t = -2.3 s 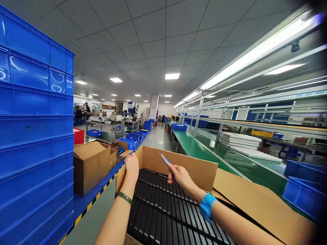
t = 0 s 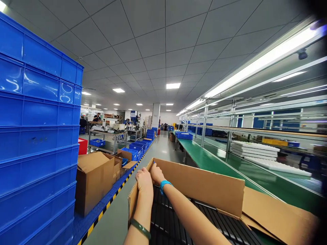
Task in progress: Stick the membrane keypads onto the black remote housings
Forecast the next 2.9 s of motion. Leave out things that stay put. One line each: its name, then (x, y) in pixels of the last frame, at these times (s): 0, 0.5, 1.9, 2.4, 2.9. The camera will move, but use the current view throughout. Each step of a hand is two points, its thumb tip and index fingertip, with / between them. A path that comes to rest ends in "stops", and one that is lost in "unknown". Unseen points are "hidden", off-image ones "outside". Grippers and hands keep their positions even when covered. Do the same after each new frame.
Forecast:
cardboard box of housings: (185, 206) (186, 207) outside stops

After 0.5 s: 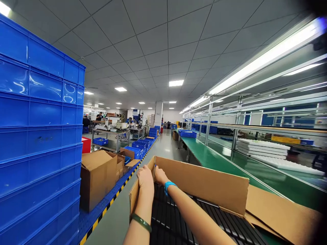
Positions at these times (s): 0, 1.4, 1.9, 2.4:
cardboard box of housings: (187, 204) outside stops

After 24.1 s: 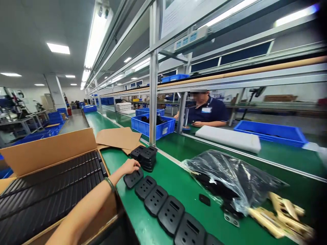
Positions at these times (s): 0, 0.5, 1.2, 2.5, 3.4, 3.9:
black remote housing: (133, 178) (141, 176) (141, 182) stops
black remote housing: (146, 187) (148, 185) (152, 192) stops
small black rubber keypad: (231, 219) (231, 219) (233, 216) outside outside hidden
left hand: (141, 166)/(140, 165) (148, 189)/(147, 174) unknown

